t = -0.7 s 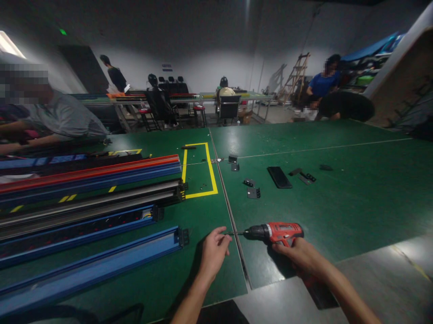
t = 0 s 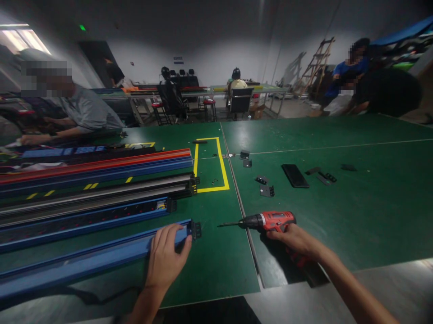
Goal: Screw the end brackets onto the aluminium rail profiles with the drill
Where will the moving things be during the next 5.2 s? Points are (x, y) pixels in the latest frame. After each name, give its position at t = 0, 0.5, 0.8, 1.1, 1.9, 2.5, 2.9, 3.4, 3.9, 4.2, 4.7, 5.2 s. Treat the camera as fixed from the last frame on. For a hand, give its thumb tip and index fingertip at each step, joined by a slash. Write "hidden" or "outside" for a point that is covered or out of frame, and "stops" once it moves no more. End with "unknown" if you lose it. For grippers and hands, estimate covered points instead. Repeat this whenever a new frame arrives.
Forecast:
red cordless drill: (274, 221) (254, 213) (250, 211) (248, 210) (243, 209) stops
small dark screw: (221, 226) (202, 223) (200, 221) hidden hidden hidden hidden hidden hidden hidden hidden hidden
left hand: (187, 235)/(184, 229) (196, 230)/(192, 217) (199, 225)/(199, 217) (200, 222)/(202, 221) (196, 221)/(199, 223) (196, 221)/(199, 223) (196, 221)/(200, 222) (196, 221)/(200, 222) (193, 222)/(196, 222) stops
right hand: (268, 233)/(279, 239) (250, 225)/(259, 230) (246, 224)/(254, 226) (243, 223)/(249, 225) (238, 222)/(246, 225) stops

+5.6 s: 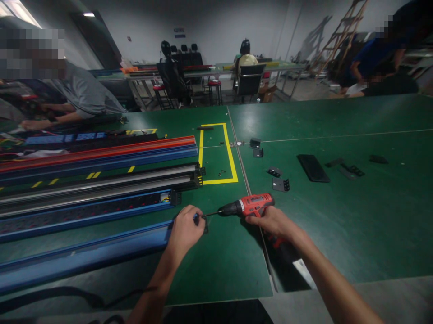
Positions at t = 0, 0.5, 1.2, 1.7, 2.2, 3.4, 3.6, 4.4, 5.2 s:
left hand: (198, 217)/(202, 217) (198, 216)/(202, 218) (198, 217)/(201, 219) (200, 221)/(203, 208) (167, 211)/(172, 210) (145, 224)/(148, 229) stops

